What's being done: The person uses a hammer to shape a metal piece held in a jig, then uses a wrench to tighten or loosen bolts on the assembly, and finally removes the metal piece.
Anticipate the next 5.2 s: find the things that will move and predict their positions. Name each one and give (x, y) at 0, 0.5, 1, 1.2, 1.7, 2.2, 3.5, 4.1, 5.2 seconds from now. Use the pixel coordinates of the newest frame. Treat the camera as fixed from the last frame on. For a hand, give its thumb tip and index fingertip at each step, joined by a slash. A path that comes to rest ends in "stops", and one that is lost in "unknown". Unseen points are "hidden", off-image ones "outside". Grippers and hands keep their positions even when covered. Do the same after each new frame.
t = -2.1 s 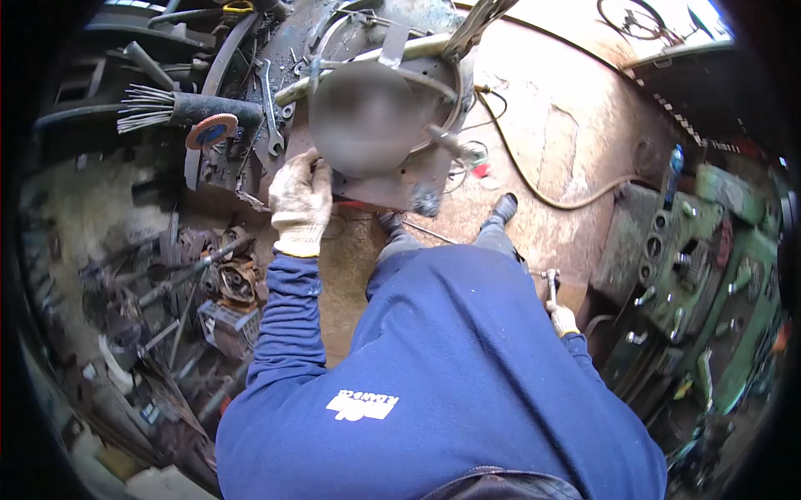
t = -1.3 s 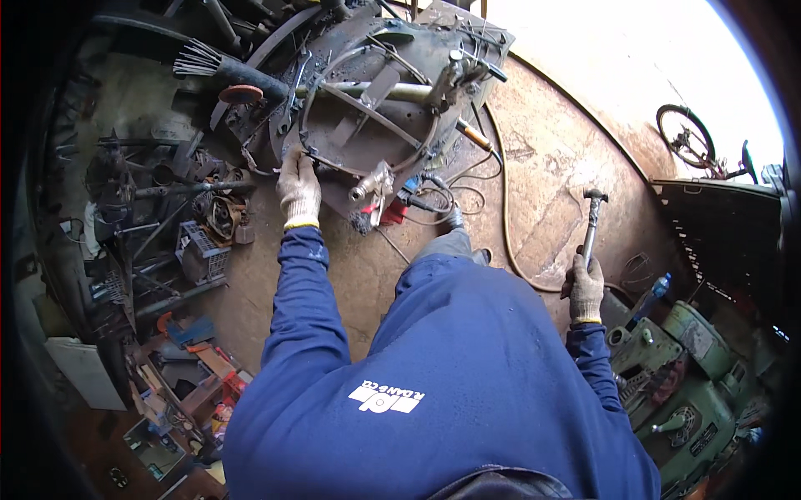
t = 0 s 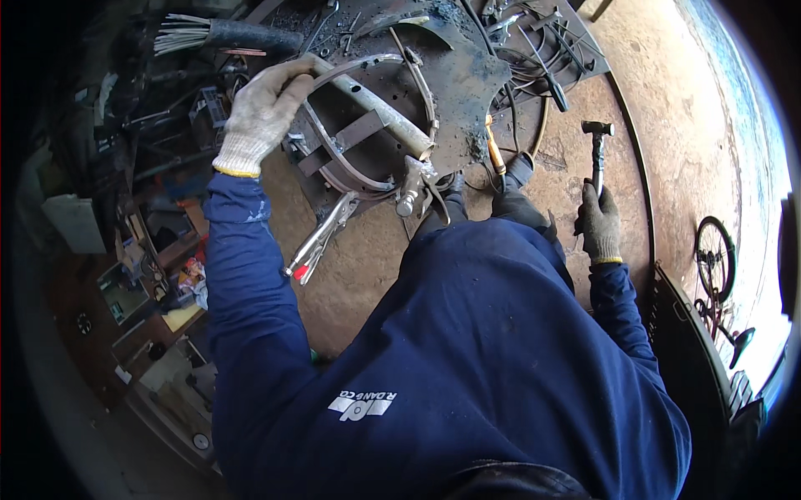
ball-peen hammer: (598, 155) (599, 143) (573, 136) (525, 130) (475, 90) (498, 98) (525, 107) outside hidden
left hand: (303, 77)/(303, 61) (406, 23)/(398, 33) (420, 31)/(399, 41) (414, 27)/(402, 34) (419, 27)/(405, 27) (421, 29)/(405, 28) (413, 29)/(398, 36) (257, 94)/(259, 79) (322, 67)/(338, 56)
right hand: (587, 184)/(583, 185) (585, 180)/(583, 171) (567, 185)/(568, 171) (551, 172)/(552, 140) (514, 128)/(497, 90) (517, 136)/(510, 103) (532, 152)/(536, 138) (454, 10)/outside (484, 73)/(486, 58)

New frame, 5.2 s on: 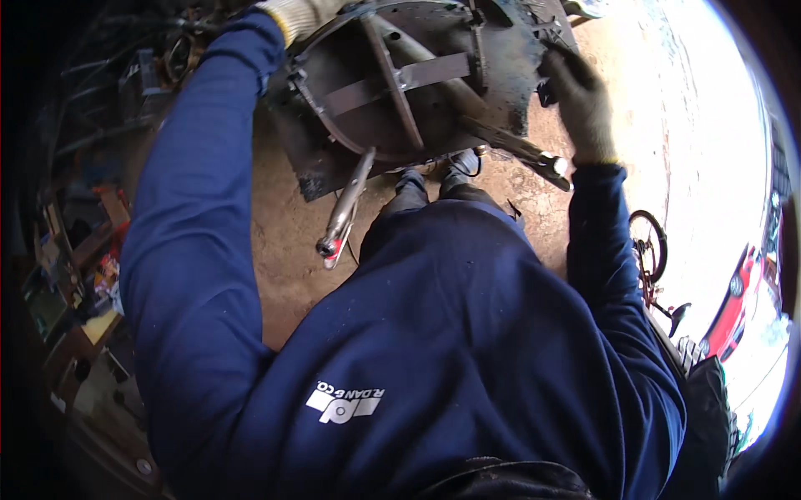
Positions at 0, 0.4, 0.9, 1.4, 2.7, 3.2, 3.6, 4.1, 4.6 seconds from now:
curved metal pipe: (423, 57) (435, 52) (418, 29) (401, 39) (375, 56) stops
left hand: (341, 5)/(360, 0) (327, 16)/outside (314, 31)/(336, 6) (254, 25)/(257, 9) (263, 113)/(281, 99) (263, 123)/(280, 114) (278, 114)/(294, 99) (268, 107)/(283, 111) (273, 106)/(290, 113)
right hand: (544, 62)/(540, 49) (498, 110)/(495, 97) (501, 39)/(487, 40) (525, 41)/(504, 45) (505, 30)/(487, 36) (493, 28)/(480, 38) (514, 30)/(495, 37) (501, 25)/(488, 46) (498, 28)/(489, 46)

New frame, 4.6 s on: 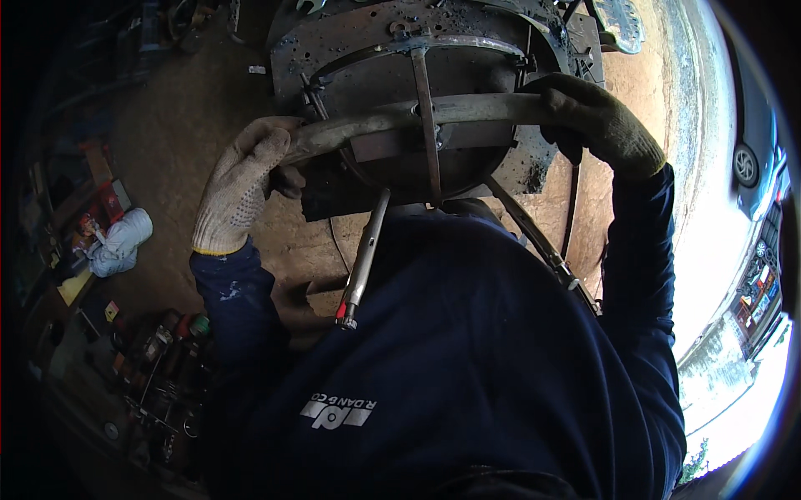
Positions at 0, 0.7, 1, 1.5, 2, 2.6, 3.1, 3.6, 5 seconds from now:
curved metal pipe: (419, 112) (420, 109) (419, 109) (424, 107) (419, 95) (428, 131) (430, 134) (426, 127) (460, 211)
left hand: (281, 128)/(298, 129) (288, 141)/(294, 120) (287, 145)/(291, 120) (320, 145)/(305, 125) (274, 87)/(290, 96) (296, 116)/(309, 127) (319, 148)/(321, 134) (310, 148)/(294, 126) unknown
right hand: (548, 88)/(527, 93) (545, 111)/(528, 91) (543, 115)/(526, 91) (549, 115)/(532, 85) (563, 69)/(537, 73) (563, 84)/(537, 100) (546, 103)/(529, 97) (565, 124)/(561, 98) (237, 328)/(160, 110)

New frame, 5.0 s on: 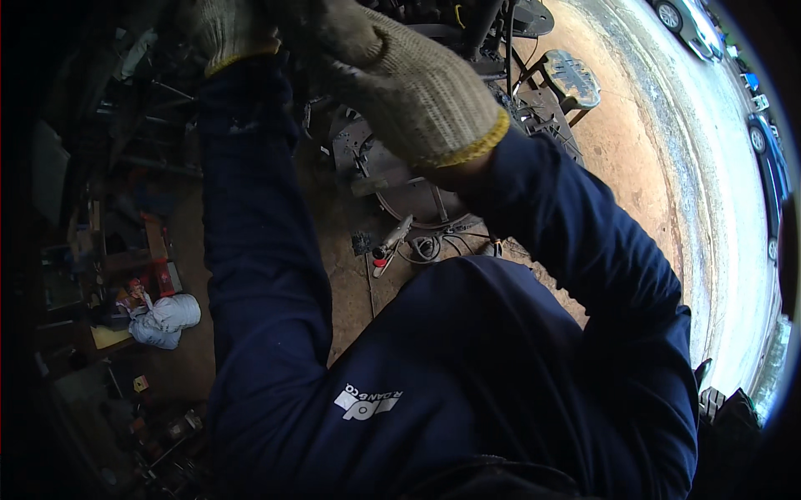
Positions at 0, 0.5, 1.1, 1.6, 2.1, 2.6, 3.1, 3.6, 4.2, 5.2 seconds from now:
curved metal pipe: (407, 175) (407, 175) (416, 180) (413, 181) (410, 179) (411, 178) (412, 180) (411, 180) (387, 185) (414, 179)
left hand: (209, 0)/outside (262, 159)/(269, 157) (335, 205)/(328, 207) (337, 208)/(327, 206) stops
right hand: (325, 145)/(315, 105) (456, 93)/(450, 84) (385, 129)/(379, 126) (407, 155)/(403, 158) (416, 182)/(410, 185) (391, 100)/(381, 92) (415, 95)/(406, 88) (398, 102)/(391, 97) (391, 104)/(380, 103) (410, 176)/(399, 185)

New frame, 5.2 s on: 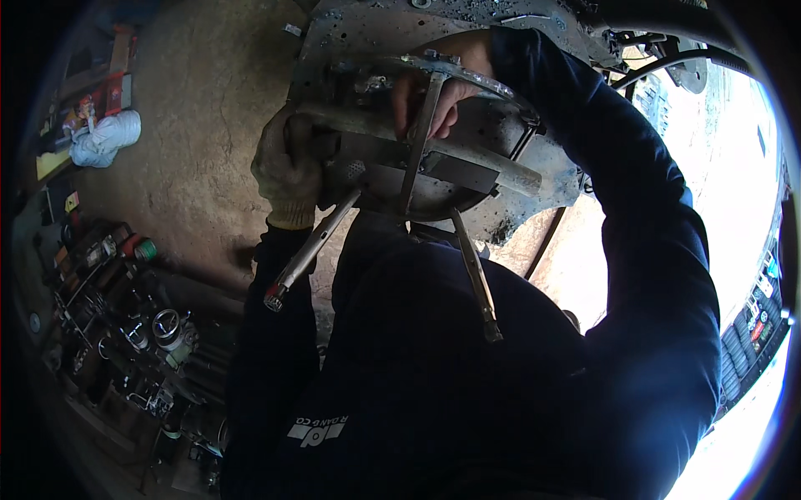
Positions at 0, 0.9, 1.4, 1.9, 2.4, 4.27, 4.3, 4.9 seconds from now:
right hand: (420, 138)/(399, 130) (409, 137)/(406, 128) (430, 2)/outside (428, 106)/(404, 97) (428, 153)/(413, 146) (436, 82)/(413, 80) (434, 91)/(407, 87) (421, 148)/(405, 148)

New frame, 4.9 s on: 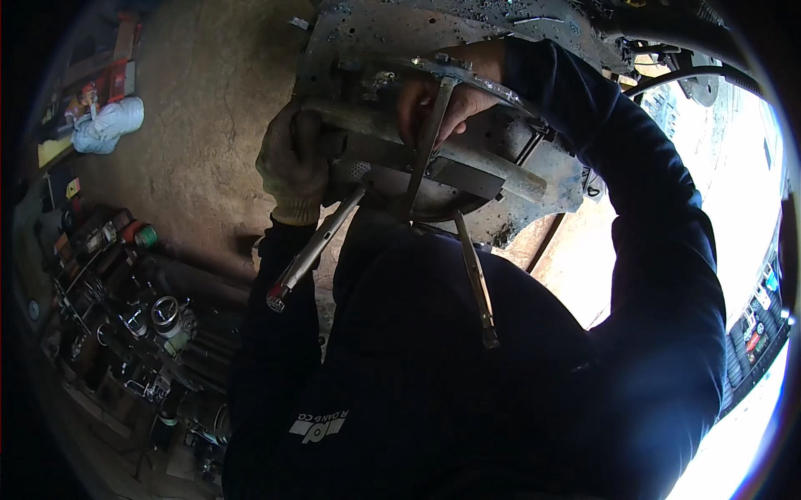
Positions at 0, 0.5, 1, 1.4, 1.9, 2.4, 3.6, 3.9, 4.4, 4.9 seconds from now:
curved metal pipe: (425, 135) (425, 134) (424, 136) (425, 135) (409, 124) stops
right hand: (427, 149)/(410, 148) (446, 157)/(415, 147) (465, 80)/(438, 51) (525, 173)/(498, 141) (446, 151)/(420, 124) (437, 154)/(418, 130) (434, 161)/(410, 141) (432, 151)/(408, 132) (437, 154)/(416, 133) (435, 164)/(413, 126)

